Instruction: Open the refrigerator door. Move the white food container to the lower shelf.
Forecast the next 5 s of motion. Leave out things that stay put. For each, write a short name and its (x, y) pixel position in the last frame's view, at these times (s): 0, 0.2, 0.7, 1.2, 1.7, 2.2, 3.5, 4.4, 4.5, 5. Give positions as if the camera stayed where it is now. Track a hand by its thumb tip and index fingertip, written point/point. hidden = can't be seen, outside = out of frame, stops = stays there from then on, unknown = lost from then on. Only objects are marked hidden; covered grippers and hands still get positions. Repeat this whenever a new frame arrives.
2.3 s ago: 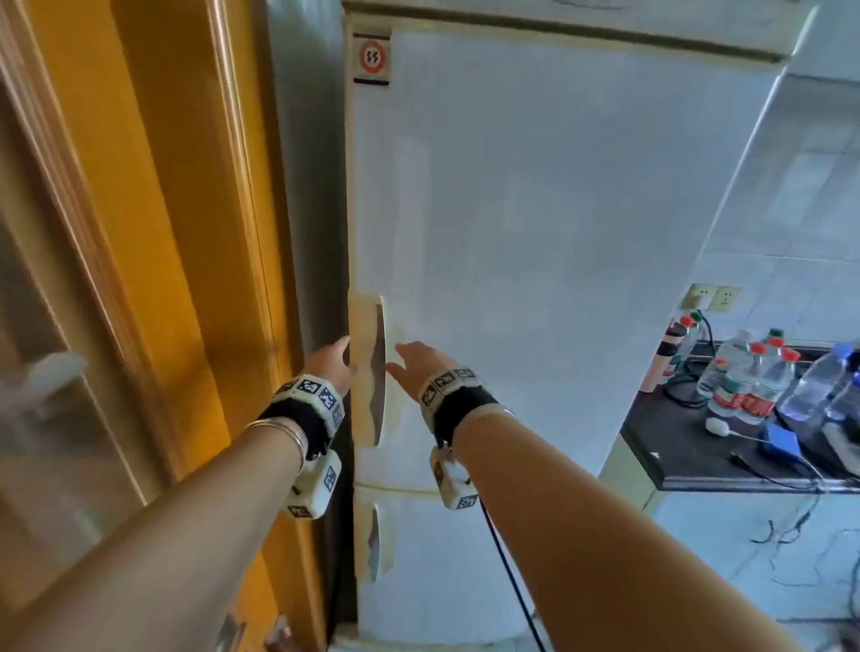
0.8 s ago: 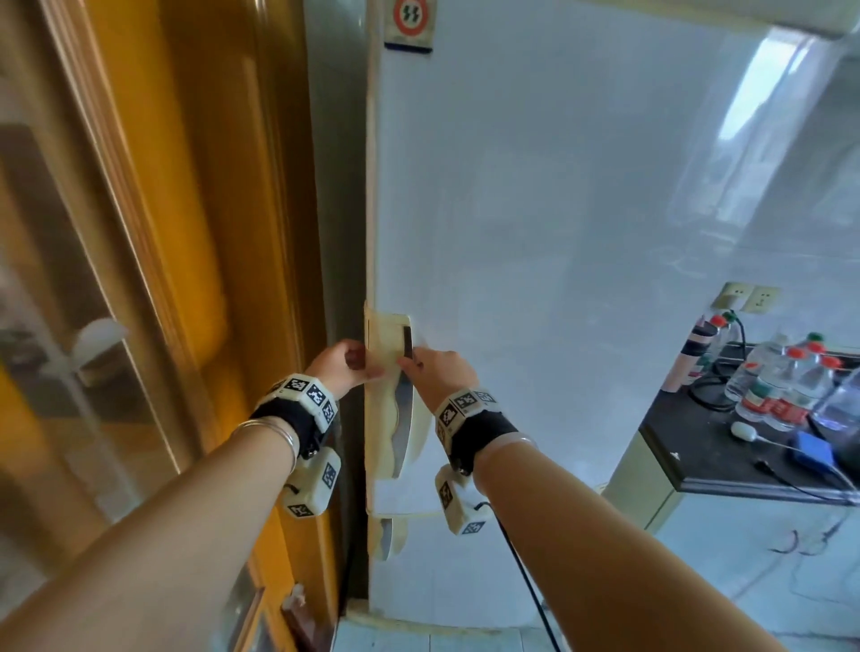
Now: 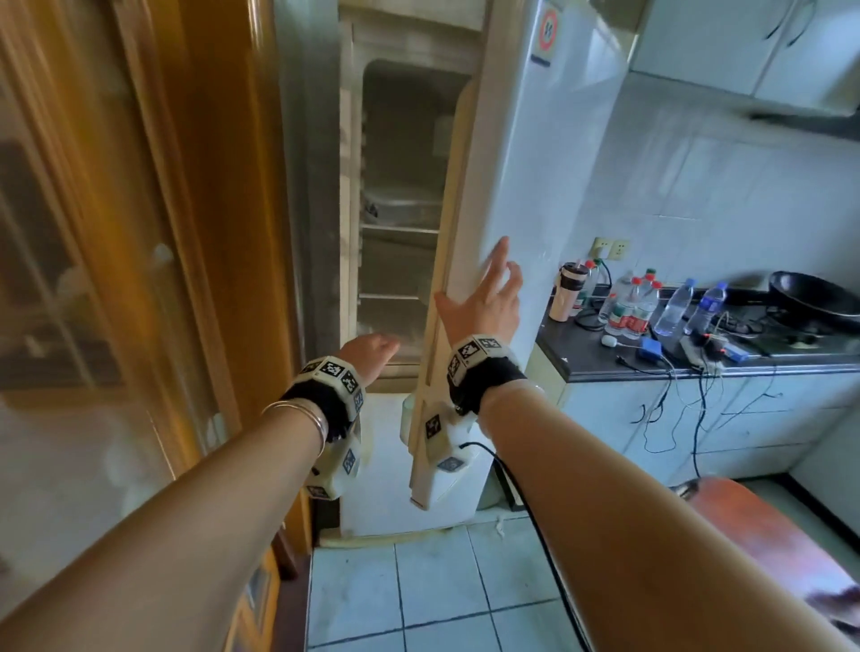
white refrigerator door: (517, 242) (525, 245) (617, 285) (668, 281) (699, 277) (580, 218) stops
white food container with label: (400, 208) (400, 208) (400, 208) (400, 208) (400, 208) (400, 208) (400, 208) (415, 203) stops
left hand: (395, 340)/(393, 346) (409, 346)/(406, 344) (506, 371)/(492, 368) (571, 387)/(554, 385) (545, 381)/(531, 385) (418, 368)/(412, 367) (395, 188)/(388, 189) stops
right hand: (439, 293)/(506, 241) (481, 309)/(545, 257) (668, 351)/(703, 336) (840, 382)/(844, 364) (728, 368)/(765, 320) (497, 380)/(497, 366) (434, 202)/(443, 200) (437, 196)/(446, 195) (435, 197)/(448, 194) (438, 198)/(452, 189)

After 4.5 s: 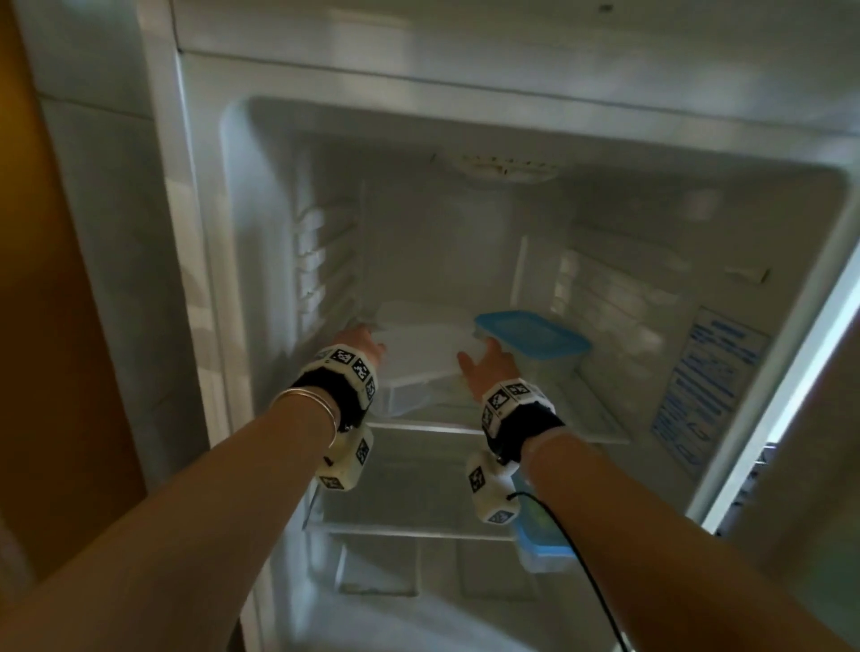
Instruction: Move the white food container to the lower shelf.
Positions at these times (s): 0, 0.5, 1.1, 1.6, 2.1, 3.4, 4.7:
white food container with label: (419, 359) (424, 359) (430, 371) (435, 386) (451, 418) (394, 480) (369, 471)
left hand: (381, 343)/(363, 333) (377, 337)/(364, 331) (386, 359)/(370, 364) (394, 369)/(381, 376) (410, 418)/(396, 399) (354, 489)/(343, 480) (358, 486)/(343, 459)
right hand: (457, 353)/(484, 340) (460, 358)/(491, 333) (471, 362)/(484, 344) (474, 381)/(481, 380) (502, 420)/(498, 396) (428, 477)/(441, 451) (373, 493)/(416, 450)

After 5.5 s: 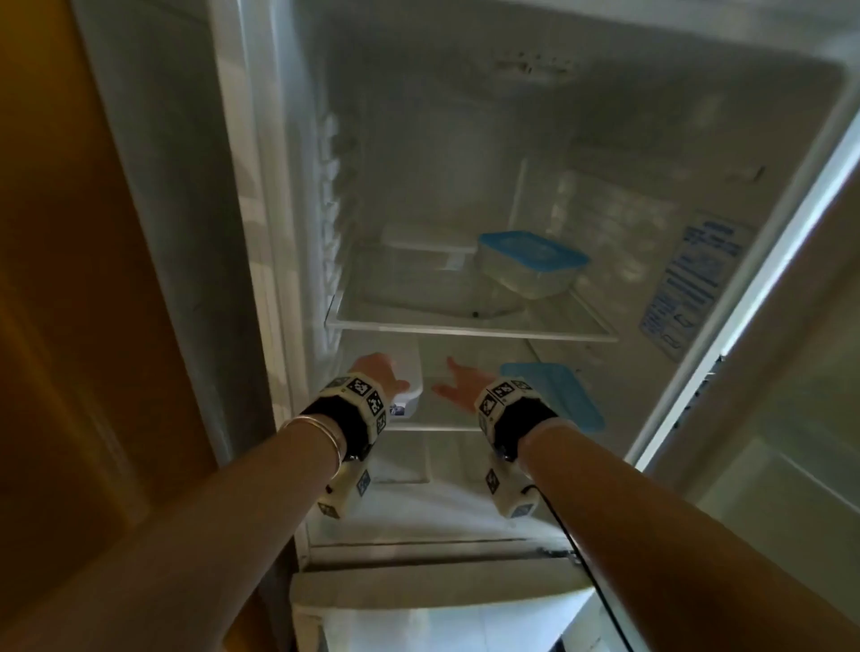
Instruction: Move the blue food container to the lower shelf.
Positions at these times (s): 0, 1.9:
white food container with label: (387, 374) (403, 389)
left hand: (407, 384)/(386, 360) (407, 249)/(397, 233)
right hand: (434, 384)/(456, 357) (445, 237)/(466, 236)

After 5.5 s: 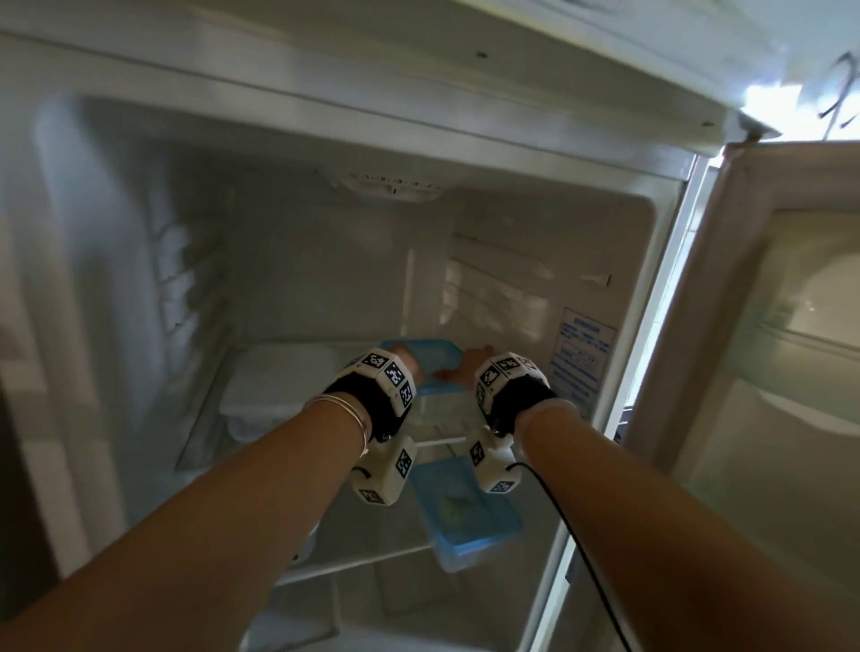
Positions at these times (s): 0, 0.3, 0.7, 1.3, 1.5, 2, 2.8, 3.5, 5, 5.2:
plain white food container: (285, 386) (285, 386) (285, 386) (268, 394) (267, 410) (248, 493) (314, 632) (283, 512) (276, 501) (272, 496)
blue-lidded food container: (427, 366) (427, 379) (440, 384) stops
left hand: (417, 394)/(408, 378) (406, 384)/(398, 377) (304, 377)/(296, 368) (260, 436)/(243, 409) (251, 403)/(226, 394) (223, 473)/(188, 465) (250, 621)/(219, 607) (221, 533)/(219, 513) (245, 486)/(226, 473) (274, 491)/(261, 473)
right hand: (430, 375)/(468, 362) (432, 373)/(468, 367) (344, 367)/(361, 362) (290, 385)/(334, 372) (306, 385)/(336, 371) (306, 454)/(326, 433) (348, 584)/(371, 538) (326, 514)/(327, 475) (315, 479)/(332, 456) (325, 486)/(340, 463)

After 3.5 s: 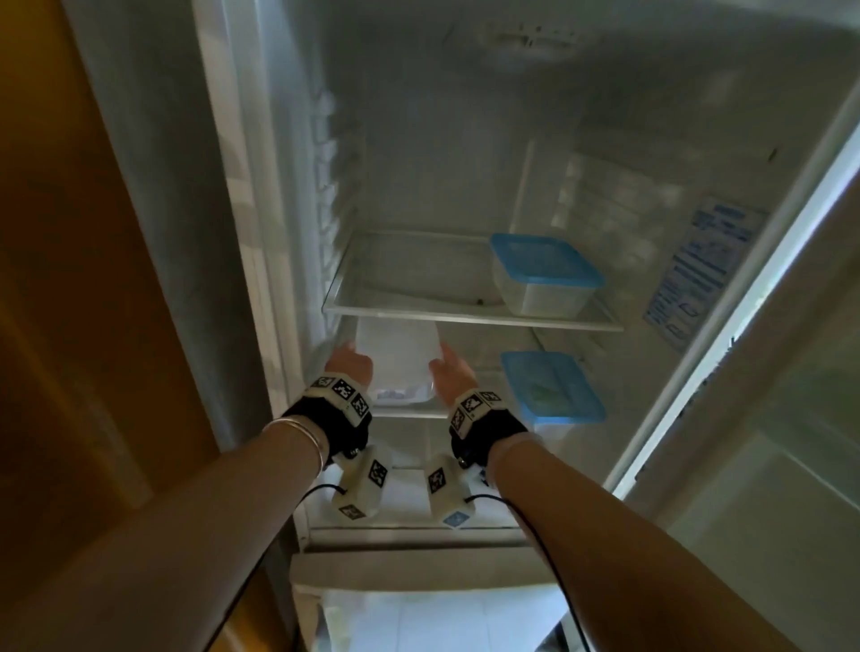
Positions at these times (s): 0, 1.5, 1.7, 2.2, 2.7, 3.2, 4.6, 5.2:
blue-lidded food container: (544, 274) (544, 274) (544, 274) (544, 274) (538, 272) (534, 273) (483, 388) (464, 393)
left hand: (352, 361)/(349, 350) (370, 331)/(355, 321) (392, 336)/(381, 325) (463, 319)/(460, 327) (505, 251)/(493, 261) (521, 262)/(506, 278) (452, 397)/(445, 396) (436, 399)/(431, 397)
right hand: (431, 363)/(432, 337) (423, 336)/(437, 325) (431, 341)/(443, 330) (510, 329)/(513, 333) (593, 243)/(585, 259) (578, 264)/(577, 281) (518, 404)/(529, 407) (497, 405)/(504, 410)

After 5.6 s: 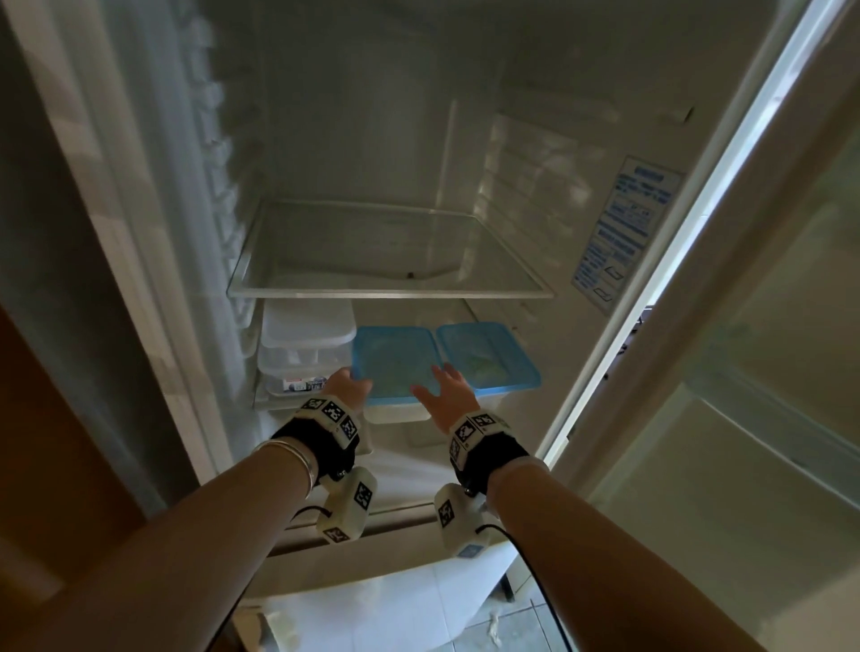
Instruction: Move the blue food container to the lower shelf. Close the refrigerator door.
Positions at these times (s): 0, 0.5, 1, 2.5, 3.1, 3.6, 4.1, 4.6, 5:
blue-lidded food container: (398, 371) (395, 366) (394, 348) (388, 343) stops
blue-lidded food container: (488, 359) (488, 359) (488, 359) (485, 354) (471, 336) (471, 335) (471, 344) stops
left hand: (369, 380)/(364, 382) (398, 389)/(384, 366) (387, 375)/(381, 351) (473, 388)/(467, 369) (447, 367)/(452, 360) (446, 367)/(451, 353) (435, 419)/(439, 387) (434, 598)/(438, 544) outside
right hand: (411, 386)/(435, 362) (404, 399)/(419, 365) (408, 377)/(417, 347) (496, 388)/(490, 363) (474, 365)/(472, 343) (474, 365)/(473, 341) (482, 425)/(481, 399) (502, 601)/(504, 559) outside

